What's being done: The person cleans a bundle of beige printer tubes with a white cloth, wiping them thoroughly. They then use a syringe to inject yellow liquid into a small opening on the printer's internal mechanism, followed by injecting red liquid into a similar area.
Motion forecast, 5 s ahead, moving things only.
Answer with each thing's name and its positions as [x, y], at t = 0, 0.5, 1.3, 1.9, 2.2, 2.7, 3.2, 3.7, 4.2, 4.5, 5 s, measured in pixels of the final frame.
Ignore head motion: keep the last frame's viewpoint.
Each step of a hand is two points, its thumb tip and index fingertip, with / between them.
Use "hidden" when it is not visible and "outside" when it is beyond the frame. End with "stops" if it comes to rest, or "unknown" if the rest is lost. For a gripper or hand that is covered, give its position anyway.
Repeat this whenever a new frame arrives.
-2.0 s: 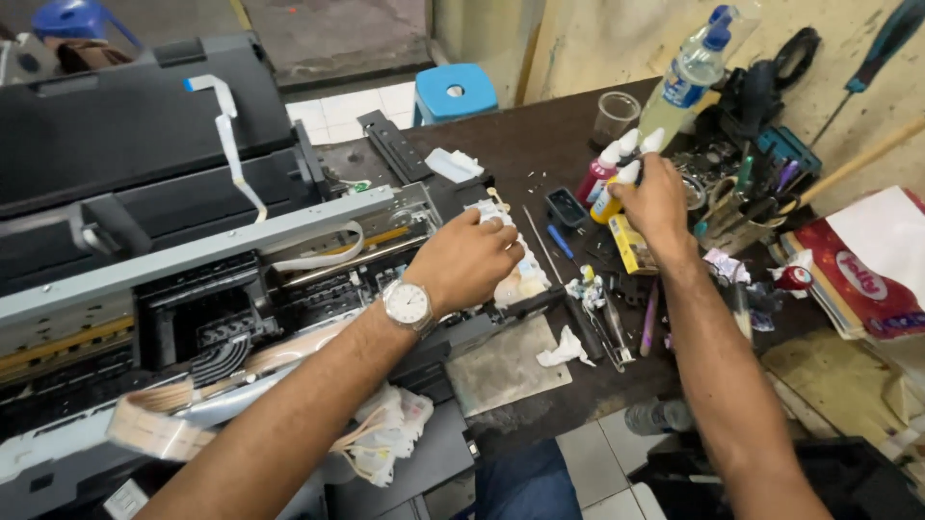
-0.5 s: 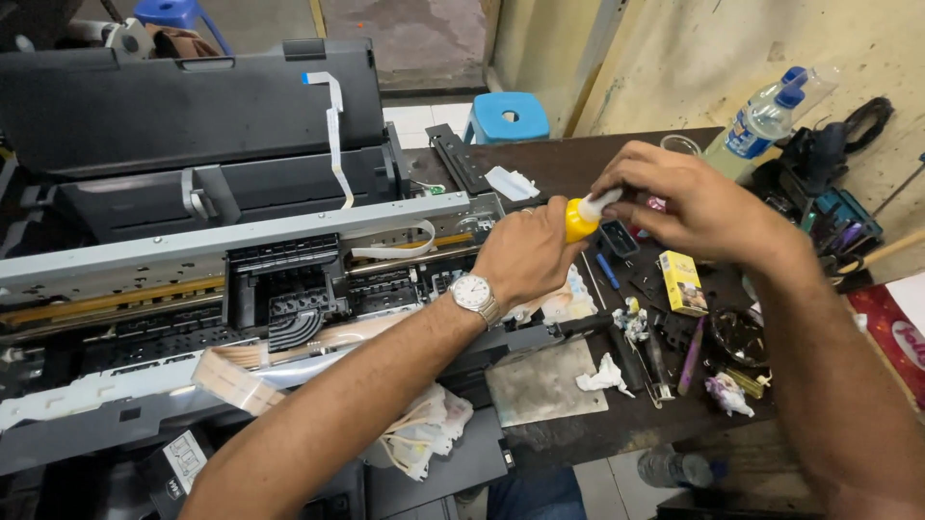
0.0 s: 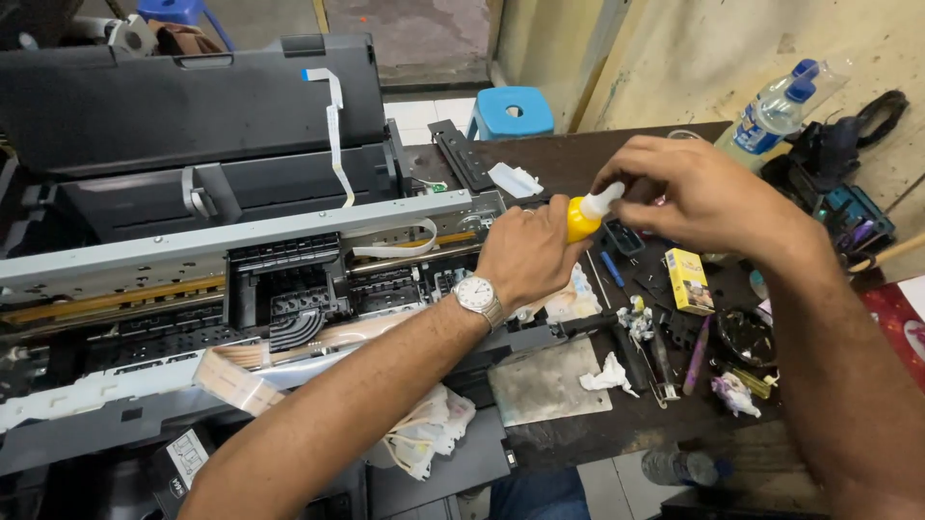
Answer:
yellow ink bottle: [580, 218] [572, 218] [580, 224] [587, 239] [583, 244] [589, 246] [590, 245] [584, 242] [583, 245] [586, 242] [588, 239]
white nozzle screw cap: [596, 205] [587, 202] [594, 218] [600, 250] [594, 257] [616, 235] [608, 220] [606, 216] [605, 216] [604, 216] [660, 202]
small translucent tip cover: [613, 191] hidden hidden hidden hidden hidden [640, 285] stops
left hand: [591, 240]/[561, 221] [587, 241]/[559, 220] [587, 250]/[574, 215] [581, 248]/[594, 210] [575, 248]/[595, 211] [595, 273]/[588, 234] [598, 274]/[580, 238] [596, 271]/[579, 236] [605, 265]/[570, 240] [602, 265]/[572, 238] [604, 266]/[579, 234]
right hand: [608, 211]/[599, 186] [620, 210]/[608, 193] [637, 286]/[631, 269] [610, 277]/[618, 223] [603, 265]/[600, 237] [605, 247]/[611, 220] [616, 241]/[605, 194] [599, 242]/[595, 203] [625, 225]/[601, 227] [591, 236]/[596, 200] [664, 230]/[648, 189]

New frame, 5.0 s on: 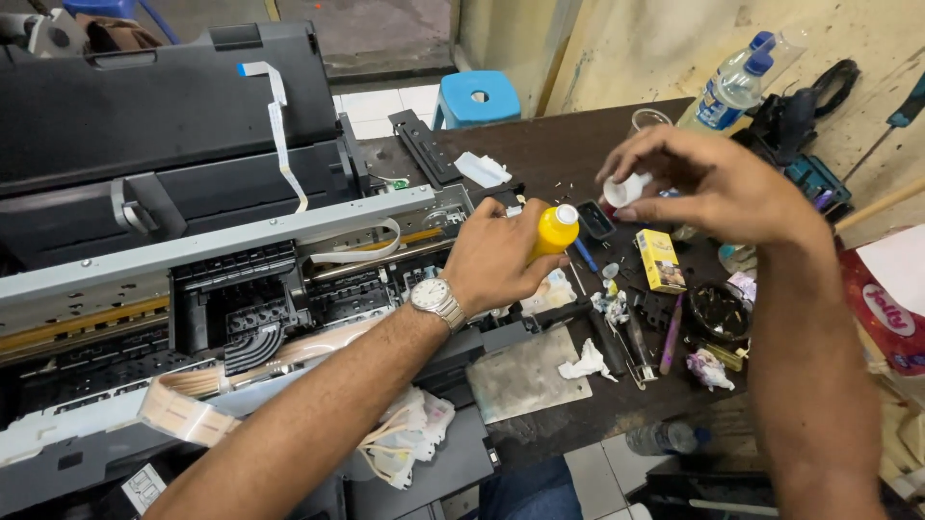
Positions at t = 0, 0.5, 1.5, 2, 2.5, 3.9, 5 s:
white nozzle screw cap: [623, 191] [615, 323] [582, 336] stops
metal tweezers: [627, 357] [627, 357] [627, 357] [627, 357] [627, 357] [637, 360] [664, 317]
left hand: [573, 257]/[546, 225] [569, 260]/[548, 223] [572, 268]/[552, 227] [568, 273]/[555, 230] [568, 273]/[555, 233] [572, 265]/[552, 223] [552, 269]/[547, 228]
right hand: [630, 218]/[611, 176] [616, 344]/[598, 318] [578, 355]/[592, 322] [586, 258]/[586, 230] [578, 238]/[575, 234] [638, 349]/[640, 337] [672, 309]/[655, 293]

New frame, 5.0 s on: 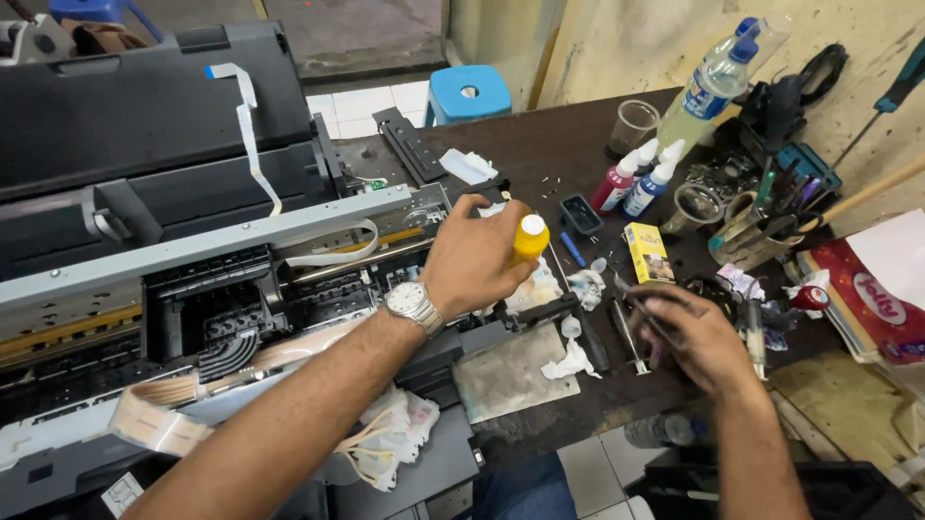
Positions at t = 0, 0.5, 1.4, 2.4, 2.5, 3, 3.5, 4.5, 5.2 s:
metal tweezers: [646, 312] [642, 198] [574, 200] [567, 200] [568, 198] [563, 198] [571, 209] [571, 222] [574, 214]
left hand: [531, 267]/[525, 225] [524, 253]/[511, 222] [520, 261]/[499, 224] [520, 259]/[497, 233] stops
right hand: [655, 303]/[639, 287] [627, 205]/[620, 193] [556, 200]/[556, 197] [541, 199]/[542, 207] [542, 198]/[544, 206] [547, 192]/[551, 202] [555, 201]/[556, 212] [547, 218]/[546, 218] [542, 224]/[551, 218]

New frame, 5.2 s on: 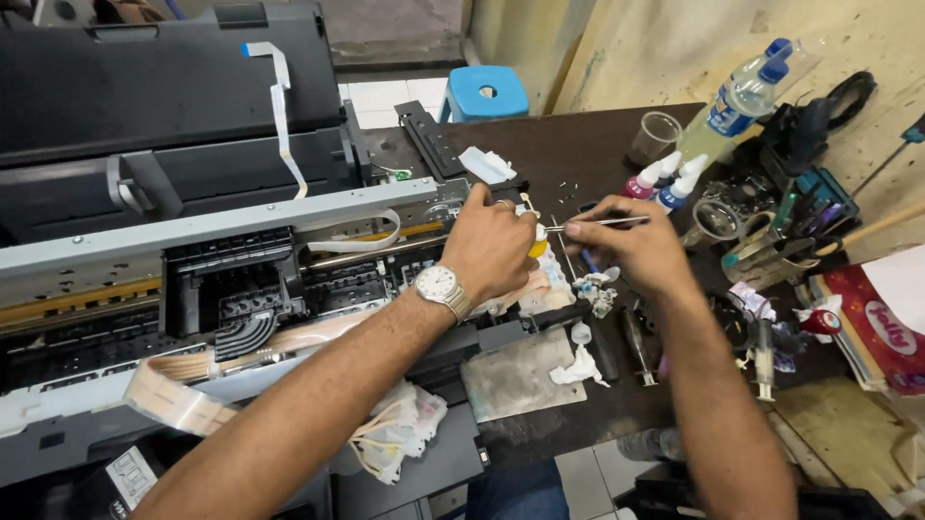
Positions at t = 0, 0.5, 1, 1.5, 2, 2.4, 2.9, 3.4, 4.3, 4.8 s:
metal tweezers: [600, 222] [568, 232] [563, 233] hidden hidden hidden [558, 233] hidden hidden hidden
right hand: [567, 230]/[576, 225] [584, 247]/[575, 235] [546, 245]/[548, 254] [546, 240]/[554, 261] [545, 233]/[553, 259] [551, 244]/[555, 253] [553, 242]/[558, 238] [548, 244]/[557, 250] [566, 239]/[545, 228] [549, 235]/[538, 226]

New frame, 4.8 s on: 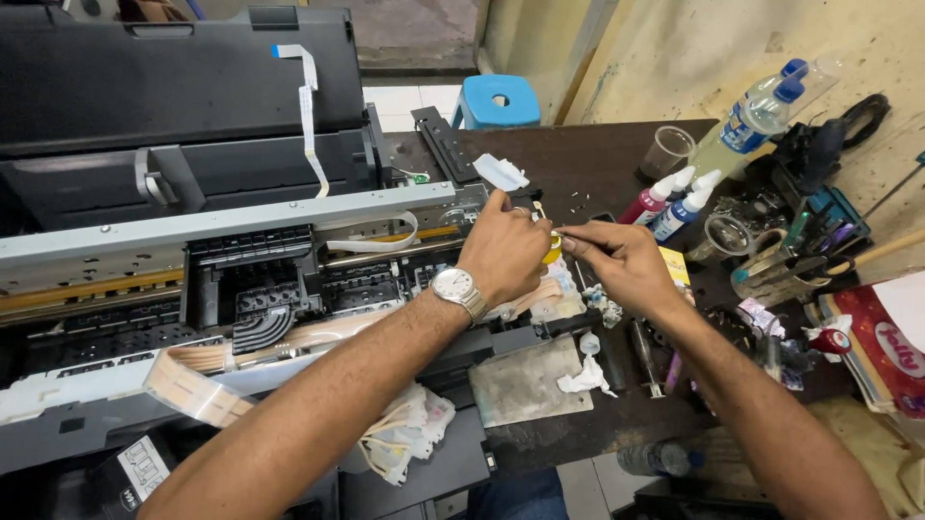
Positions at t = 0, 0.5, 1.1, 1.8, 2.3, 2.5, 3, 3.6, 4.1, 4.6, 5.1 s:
metal tweezers: hidden hidden hidden hidden hidden hidden [580, 247] [572, 223] [588, 211] [583, 209] [599, 216]
right hand: [564, 242]/[554, 233] [562, 252]/[554, 232] [576, 252]/[558, 231] [563, 250]/[556, 228] [564, 246]/[561, 230] [565, 243]/[563, 230] [574, 229]/[567, 221] [548, 240]/[560, 233] [558, 225]/[561, 229] [559, 228]/[558, 229] [567, 219]/[564, 223]

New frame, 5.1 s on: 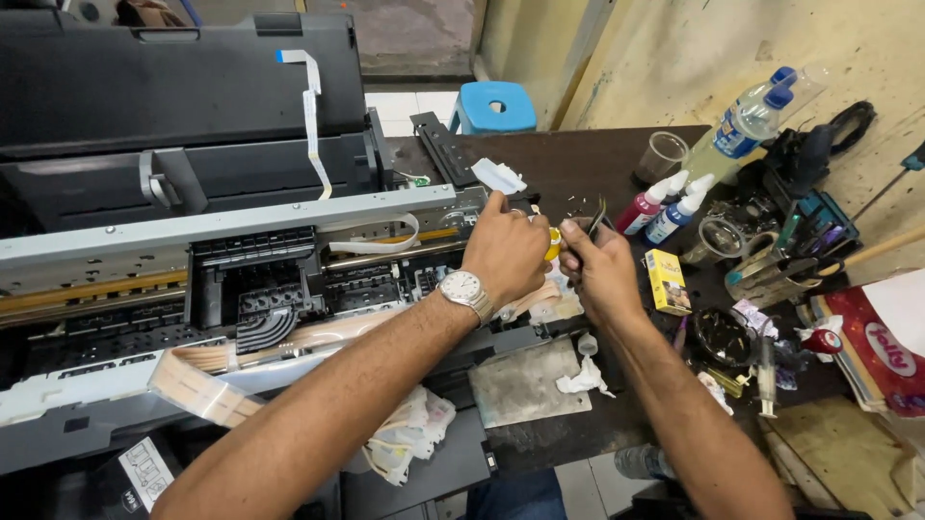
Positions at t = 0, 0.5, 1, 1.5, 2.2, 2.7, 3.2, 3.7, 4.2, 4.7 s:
white nozzle screw cap: [587, 344] [587, 344] [587, 344] [587, 344] [587, 344] [586, 350] [627, 302] [568, 225] [547, 229] [543, 230]
metal tweezers: [597, 220] [624, 234] [653, 328] [649, 328] [625, 344] [625, 356] [625, 372] stops
right hand: [565, 223]/[562, 226] [591, 229]/[588, 230] [634, 348]/[631, 343] [637, 346]/[645, 352] [621, 351]/[631, 348] [578, 362]/[596, 344] [624, 313]/[640, 305] [558, 252]/[560, 209] [547, 245]/[539, 214] [547, 240]/[548, 222]

